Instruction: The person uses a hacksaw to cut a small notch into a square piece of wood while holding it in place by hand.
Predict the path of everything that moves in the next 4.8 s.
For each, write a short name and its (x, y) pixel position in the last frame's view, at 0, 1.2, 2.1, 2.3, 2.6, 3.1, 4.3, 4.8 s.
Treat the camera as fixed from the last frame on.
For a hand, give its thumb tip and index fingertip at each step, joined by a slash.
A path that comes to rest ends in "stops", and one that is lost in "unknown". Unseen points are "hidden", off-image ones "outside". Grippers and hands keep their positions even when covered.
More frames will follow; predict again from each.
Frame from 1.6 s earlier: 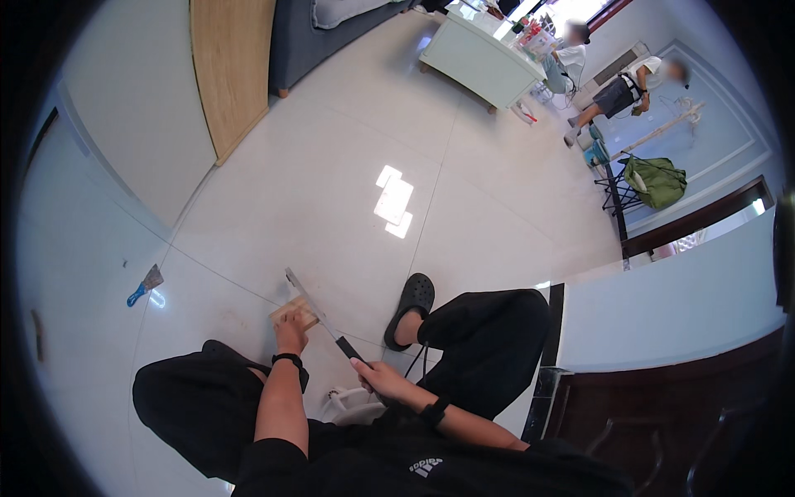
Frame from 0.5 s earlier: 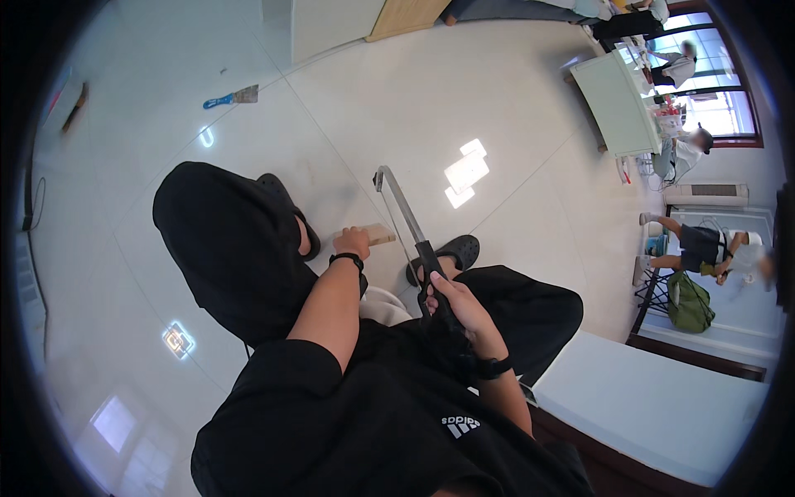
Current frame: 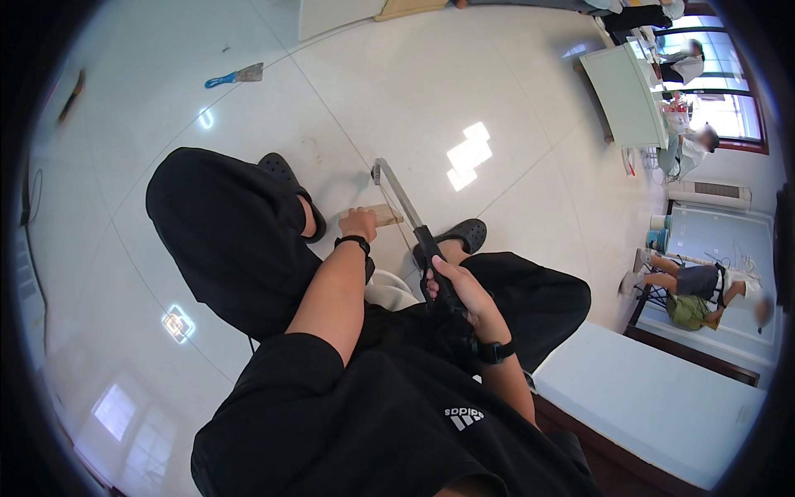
hacksaw with black handle: (417, 225) (414, 211) (416, 198) (412, 192) (415, 194) (431, 134) (408, 136) (408, 137)
square wooden block: (378, 216) (367, 207) (367, 197) (366, 201) (367, 200) (376, 144) stops
left hand: (368, 227)/(370, 220) (358, 218)/(363, 210) (353, 205)/(355, 203) (352, 211)/(354, 209) (349, 207)/(349, 205) (358, 151)/(358, 149) stops
right hand: (434, 257)/(430, 277) (456, 276)/(426, 261) (423, 257)/(431, 265) (420, 246)/(427, 254) (422, 250)/(427, 255) (427, 188)/(429, 200) (409, 185)/(414, 190) (409, 186)/(411, 193)

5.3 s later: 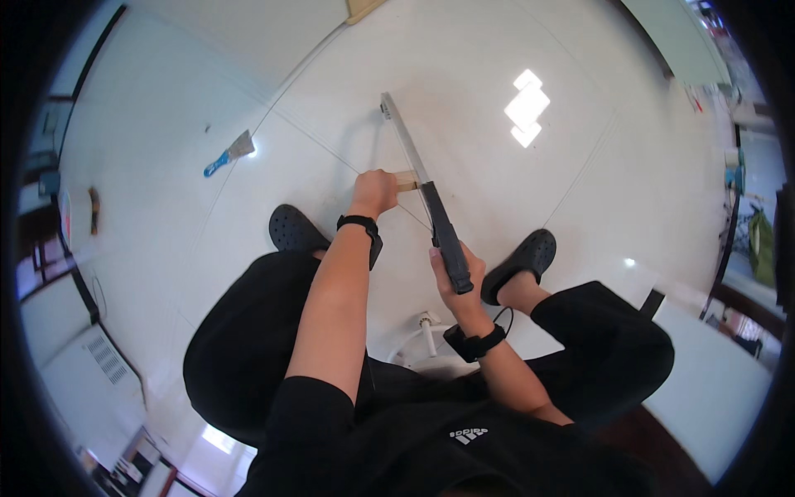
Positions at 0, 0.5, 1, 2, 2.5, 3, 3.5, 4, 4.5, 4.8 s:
hacksaw with black handle: (426, 184) (408, 163) (404, 167) (667, 235) (518, 134) (571, 116) (656, 163) (478, 145) (455, 151) (462, 155)
square wooden block: (402, 181) (398, 167) (388, 161) outside (457, 134) (451, 36) outside (433, 134) stops
left hand: (385, 191)/(384, 189) (393, 176)/(371, 170) (385, 168)/(366, 163) outside (461, 129)/(448, 122) (459, 34)/(447, 13) outside (423, 142)/(404, 136) (423, 146)/(410, 142) (424, 148)/(419, 147)
right hand: (434, 251)/(442, 259) (420, 242)/(432, 237) (420, 249)/(430, 234) (710, 185)/(703, 155) (526, 196)/(529, 196) (548, 146)/(553, 144) (660, 120)/(658, 116) (489, 212)/(499, 210) (472, 252)/(477, 202) (489, 233)/(475, 221)

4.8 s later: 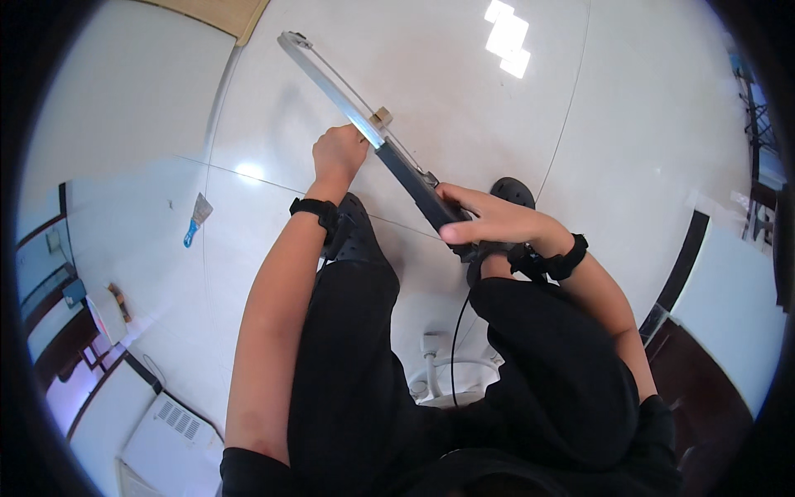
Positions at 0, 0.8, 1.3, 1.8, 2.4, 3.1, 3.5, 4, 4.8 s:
hacksaw with black handle: (383, 147) (416, 149) (437, 158) (445, 152) (470, 147) (477, 137) (480, 137) (486, 147) (445, 162)
square wooden block: (374, 125) (386, 143) (379, 134) (383, 139) (391, 145) (396, 152) (391, 147) stops
left hand: (364, 139)/(361, 140) (379, 157)/(372, 156) (370, 148)/(361, 148) (371, 155)/(371, 155) (381, 160)/(374, 162) (383, 163)/(377, 165) (380, 160)/(373, 163) stops
right hand: (442, 243)/(437, 218) (443, 177)/(463, 225) (471, 199)/(485, 243) (480, 189)/(493, 237) (513, 171)/(520, 225) (522, 153)/(528, 206) (525, 153)/(532, 206) (531, 167)/(536, 225) (473, 202)/(489, 240)

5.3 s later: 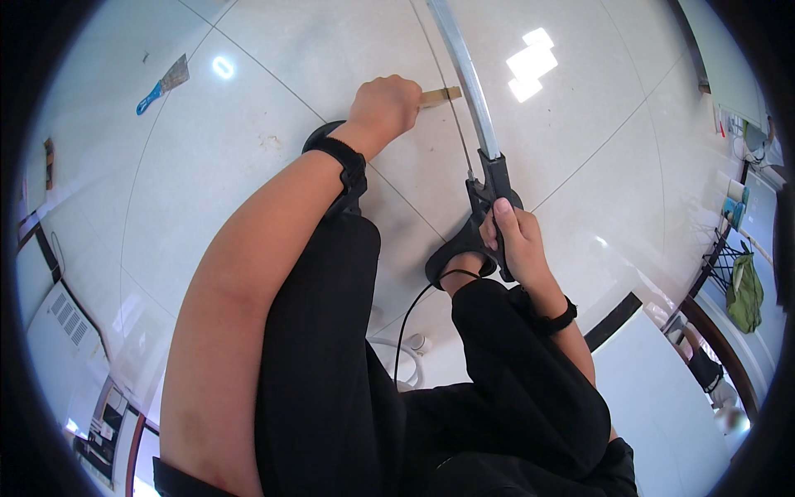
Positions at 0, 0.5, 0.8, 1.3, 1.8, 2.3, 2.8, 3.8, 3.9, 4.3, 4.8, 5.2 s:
hacksaw with black handle: (488, 149) (485, 135) (485, 155) (477, 149) (504, 164) (726, 195) (718, 153) (575, 100) (615, 129) (522, 123) (545, 130) (518, 131)
square wooden block: (431, 98) (426, 96) (420, 92) (418, 95) (422, 116) (429, 113) (425, 115) (416, 148) (420, 148) (429, 158) (439, 92) (440, 107)
left hand: (413, 106)/(404, 105) (413, 107)/(400, 105) (407, 101)/(395, 97) (407, 107)/(400, 102) (402, 134)/(411, 109) (401, 131)/(414, 107) (400, 133)/(409, 107) (417, 180)/(402, 173) (422, 180)/(401, 177) (431, 186)/(405, 177) (394, 101)/(399, 95) (396, 111)/(404, 105)
right hand: (498, 199)/(494, 239) (497, 184)/(494, 234) (501, 204)/(501, 254) (502, 213)/(508, 254) (532, 237)/(531, 273) (739, 227)/(699, 250) unknown

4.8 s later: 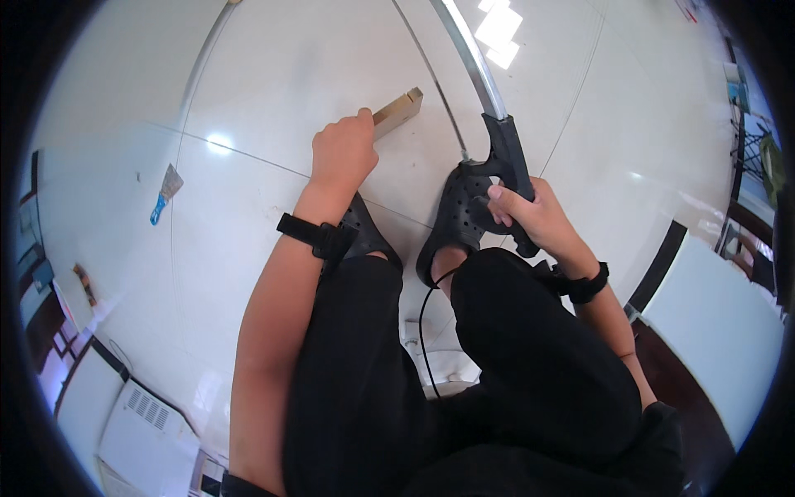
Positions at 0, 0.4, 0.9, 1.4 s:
hacksaw with black handle: (494, 112) (467, 127) (464, 133) (464, 145)
square wooden block: (393, 116) (399, 129) (405, 124) (413, 126)
left hand: (358, 142)/(359, 134) (362, 149)/(367, 142) (392, 138)/(382, 131) (395, 142)/(389, 143)
right hand: (491, 193)/(503, 211) (480, 204)/(499, 222) (473, 209)/(488, 225) (477, 222)/(493, 235)

